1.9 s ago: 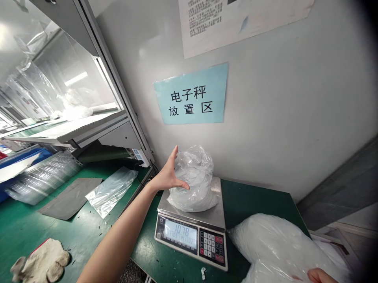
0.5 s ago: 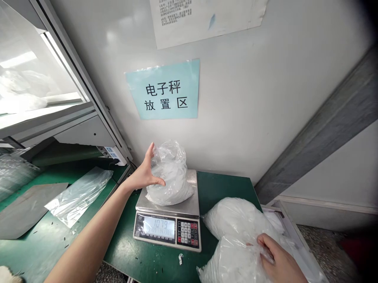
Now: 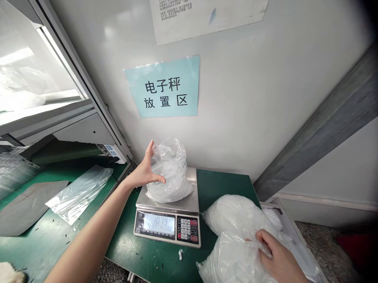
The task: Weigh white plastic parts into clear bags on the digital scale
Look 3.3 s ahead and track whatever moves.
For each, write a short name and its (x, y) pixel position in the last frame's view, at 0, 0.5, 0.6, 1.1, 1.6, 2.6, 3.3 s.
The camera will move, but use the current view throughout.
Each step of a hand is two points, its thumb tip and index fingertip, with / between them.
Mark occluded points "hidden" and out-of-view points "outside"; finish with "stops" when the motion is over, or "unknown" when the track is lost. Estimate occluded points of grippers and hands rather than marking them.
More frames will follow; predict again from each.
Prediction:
medium clear bag of white parts: (169, 173) (168, 173) (168, 173) (167, 173) (167, 174) (171, 177) (177, 174)

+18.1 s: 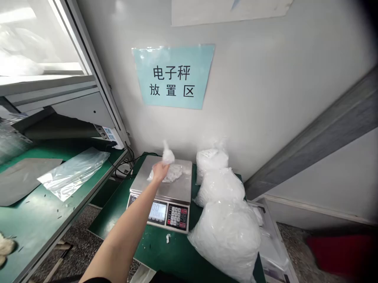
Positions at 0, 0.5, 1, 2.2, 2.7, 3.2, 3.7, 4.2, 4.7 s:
small clear bag of white parts: (168, 168) (130, 201) (74, 249) (80, 254) (83, 254) (85, 255) (88, 255) (106, 253) (157, 246)

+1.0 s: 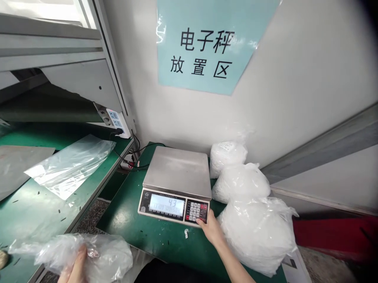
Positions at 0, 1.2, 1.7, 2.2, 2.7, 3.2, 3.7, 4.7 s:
small clear bag of white parts: (89, 256) (95, 260) (99, 260) (102, 261) (105, 261) (124, 255) (175, 242) (175, 242)
empty clear plastic bag: (72, 165) (72, 165) (72, 165) (72, 165) (72, 165) (72, 165) (72, 165) (174, 179)
left hand: (87, 244)/(89, 243) (91, 254)/(93, 253) unknown
right hand: (199, 216)/(201, 208) (203, 219)/(202, 207) (202, 219)/(202, 209) (198, 215)/(200, 210) (201, 218)/(202, 208) (205, 219)/(205, 205) (203, 214)/(209, 204) (216, 194)/(203, 174)

